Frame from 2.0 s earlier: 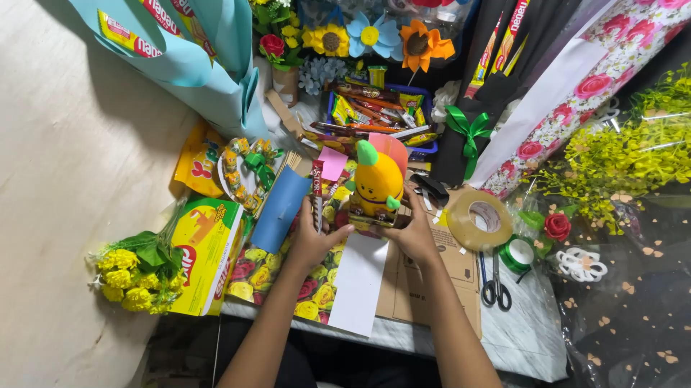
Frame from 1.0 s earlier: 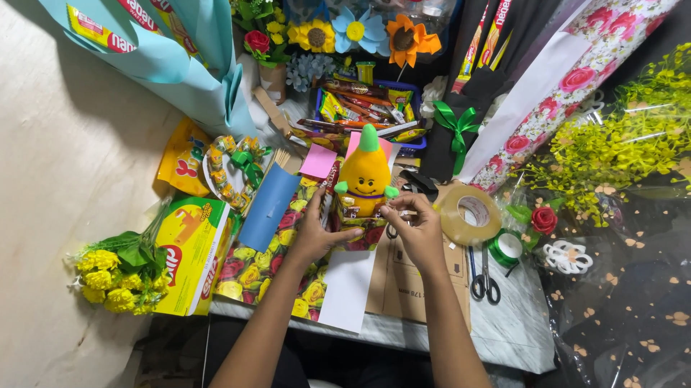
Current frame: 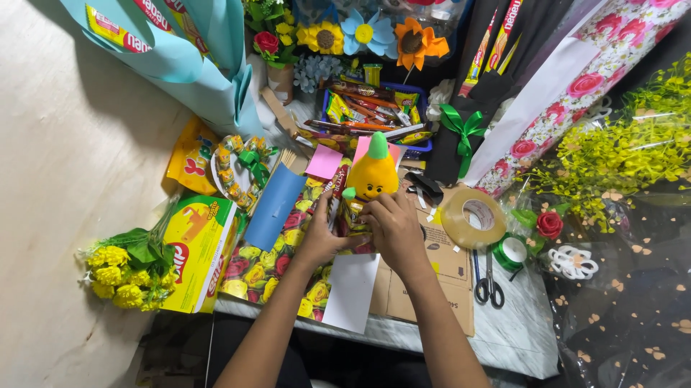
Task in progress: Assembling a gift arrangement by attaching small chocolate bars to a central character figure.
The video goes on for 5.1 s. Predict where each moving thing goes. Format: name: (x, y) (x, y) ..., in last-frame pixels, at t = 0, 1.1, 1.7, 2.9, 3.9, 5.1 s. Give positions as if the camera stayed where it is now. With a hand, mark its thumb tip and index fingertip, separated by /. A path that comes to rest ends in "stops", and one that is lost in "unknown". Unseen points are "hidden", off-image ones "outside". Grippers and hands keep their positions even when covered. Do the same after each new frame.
yellow banana plush figure on a snack base: (373, 183) (369, 185) (361, 188) (356, 183) (356, 187) (355, 189)
red Astor chocolate stick: (336, 195) (332, 197) (324, 201) (362, 197) (353, 195) (394, 203)
left hand: (370, 243)/(339, 192) (360, 242)/(333, 194) (351, 240)/(324, 194) (361, 211)/(355, 203) (339, 216)/(356, 193) (324, 215)/(330, 203)
right hand: (362, 214)/(365, 217) (379, 213)/(397, 200) (377, 221)/(383, 214) (372, 219)/(377, 208) (379, 212)/(382, 195) (421, 193)/(416, 181)

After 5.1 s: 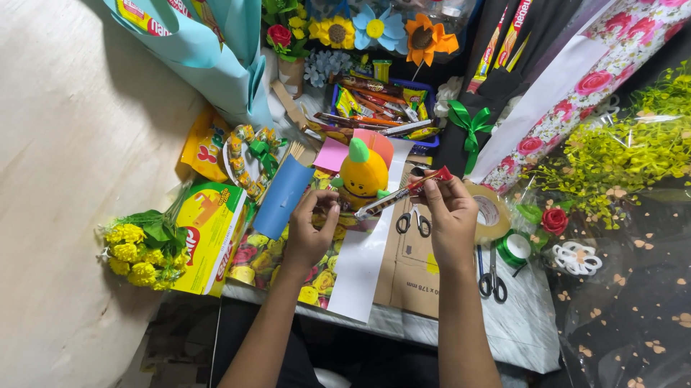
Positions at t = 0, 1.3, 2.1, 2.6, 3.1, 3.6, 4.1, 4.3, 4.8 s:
yellow banana plush figure on a snack base: (364, 179) (363, 176) (363, 176) (363, 179) (364, 180) (379, 183) (384, 175) stops
red Astor chocolate stick: (402, 193) (365, 192) (363, 191) (432, 204) (394, 222) stops
left hand: (333, 204)/(339, 193) (345, 194)/(346, 199) (344, 192)/(346, 197) (346, 218)/(330, 174) (340, 224)/(327, 165) (373, 228)/(356, 166) (375, 221)/(353, 178) (371, 220)/(357, 182) (371, 219)/(358, 184)
right hand: (429, 183)/(424, 172) (366, 193)/(364, 185) (365, 191)/(363, 187) (438, 175)/(433, 162) (387, 219)/(390, 206) (371, 225)/(394, 195) (380, 224)/(397, 195) stops

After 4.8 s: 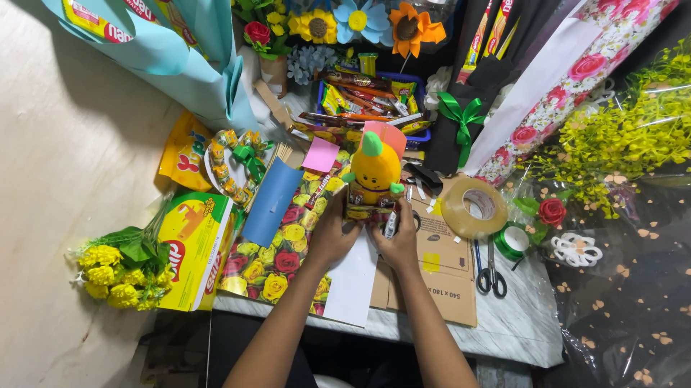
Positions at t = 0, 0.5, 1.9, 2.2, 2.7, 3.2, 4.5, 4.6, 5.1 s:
yellow banana plush figure on a snack base: (375, 172) (376, 172) (373, 174) (371, 174) (349, 158) (296, 166) (300, 167) (309, 165) (328, 165)
red Astor chocolate stick: (391, 220) (392, 219) (390, 221) (391, 221) (396, 217) (403, 209) (383, 186) (386, 192) (385, 192)
red Astor chocolate stick: hidden hidden hidden hidden hidden hidden hidden (377, 181) (364, 189)
left hand: (363, 221)/(348, 184) (352, 222)/(337, 183) (330, 212)/(329, 199) (369, 227)/(334, 156) (358, 208)/(331, 153) (319, 216)/(279, 160) (328, 210)/(287, 159) (328, 213)/(288, 161) (342, 204)/(302, 151)
right hand: (372, 225)/(391, 196) (372, 225)/(390, 196) (374, 229)/(390, 197) (378, 230)/(392, 195) (384, 230)/(397, 193) (396, 218)/(410, 184) (382, 191)/(393, 185) (387, 177)/(399, 174) (356, 127)/(362, 110)

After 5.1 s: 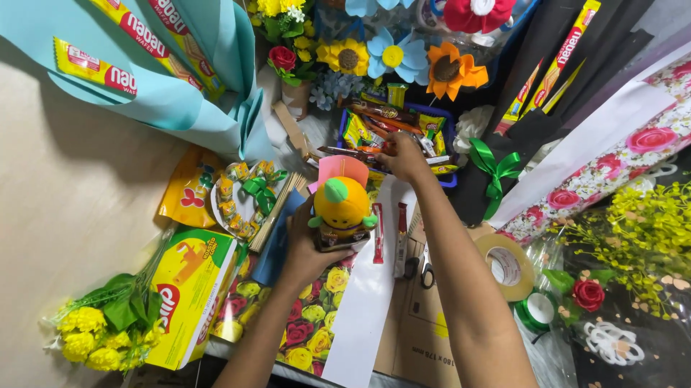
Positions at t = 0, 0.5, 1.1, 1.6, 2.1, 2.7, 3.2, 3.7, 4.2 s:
red Astor chocolate stick: hidden hidden hidden hidden hidden hidden (394, 108) (449, 114) (481, 127)
red and white chocolate stick: hidden hidden hidden hidden hidden hidden hidden (418, 137) (437, 152)
orange and brown snack stick: (387, 131) (378, 132) (371, 123) (391, 124) (383, 110) (383, 110) (383, 110) hidden hidden
left hand: (352, 253)/(315, 191) (350, 252)/(315, 191) (351, 250)/(315, 190) (349, 249)/(314, 188) (349, 251)/(315, 189) (347, 251)/(314, 191) (349, 251)/(315, 189) (351, 257)/(319, 189) (349, 258)/(302, 196)
right hand: (375, 159)/(384, 141) (374, 149)/(390, 128) (382, 153)/(389, 129) (387, 146)/(395, 131) (395, 140)/(395, 141) (396, 143)/(402, 144) (400, 133)/(405, 129) (419, 132)/(427, 121) (457, 136)/(477, 118)

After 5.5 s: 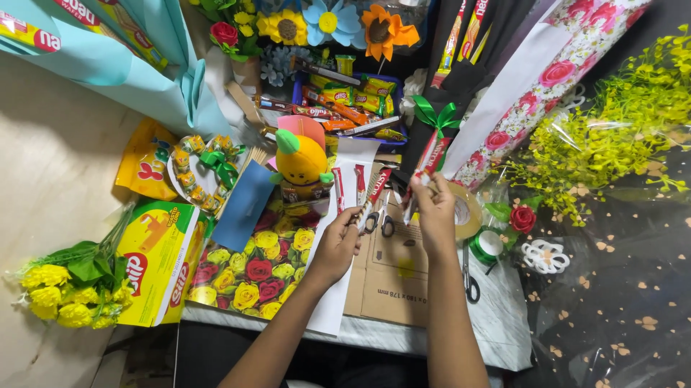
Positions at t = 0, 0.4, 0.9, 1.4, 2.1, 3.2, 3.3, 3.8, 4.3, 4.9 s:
red Astor chocolate stick: (374, 194) (350, 201) (332, 208) (326, 214) (324, 227) (311, 216) (311, 215) (295, 216) (298, 213) (298, 208)
red and white chocolate stick: (424, 172) (382, 124) (372, 126) stops
left hand: (353, 226)/(365, 211) (334, 222)/(345, 219) (319, 228)/(324, 223) (315, 237)/(320, 229) (314, 250)/(316, 241) (301, 239)/(304, 232) (303, 240)/(306, 232) (298, 235)/(297, 224) (297, 234)/(299, 224) (292, 227)/(293, 221)
right hand: (413, 181)/(417, 174) (377, 131)/(382, 129) (352, 207)/(353, 192) (346, 238)/(351, 221) (350, 239)/(360, 211) (350, 241)/(359, 213) stops

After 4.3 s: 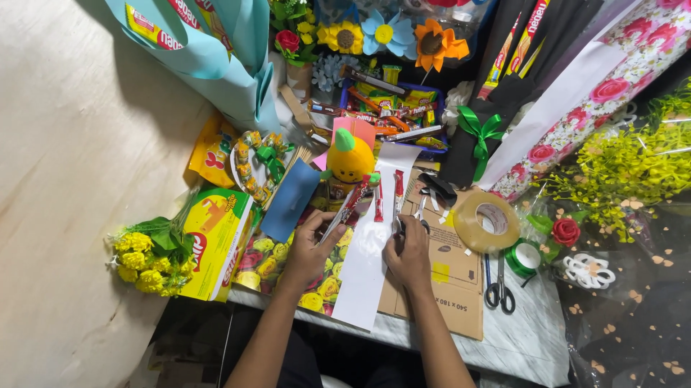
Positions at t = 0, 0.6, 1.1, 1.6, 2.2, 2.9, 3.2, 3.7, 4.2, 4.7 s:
red Astor chocolate stick: (348, 206) (346, 201) (341, 201) (343, 199) (336, 183) (363, 196) (415, 183) (391, 202) (388, 213) (388, 213)
left hand: (344, 226)/(345, 218) (340, 219)/(339, 214) (336, 220)/(336, 216) (337, 220)/(337, 216) (336, 197)/(344, 202) (358, 220)/(353, 207) (334, 205)/(333, 194) (325, 186)/(325, 181) (326, 185)/(327, 180) (336, 199)/(334, 184)
right hand: (391, 239)/(397, 215) (391, 240)/(397, 217) (392, 239)/(397, 217) (391, 239)/(397, 218) (392, 238)/(398, 217) (364, 214)/(363, 205) (413, 201)/(412, 201) (376, 209)/(382, 195) (337, 193)/(339, 190) (343, 190)/(343, 191)

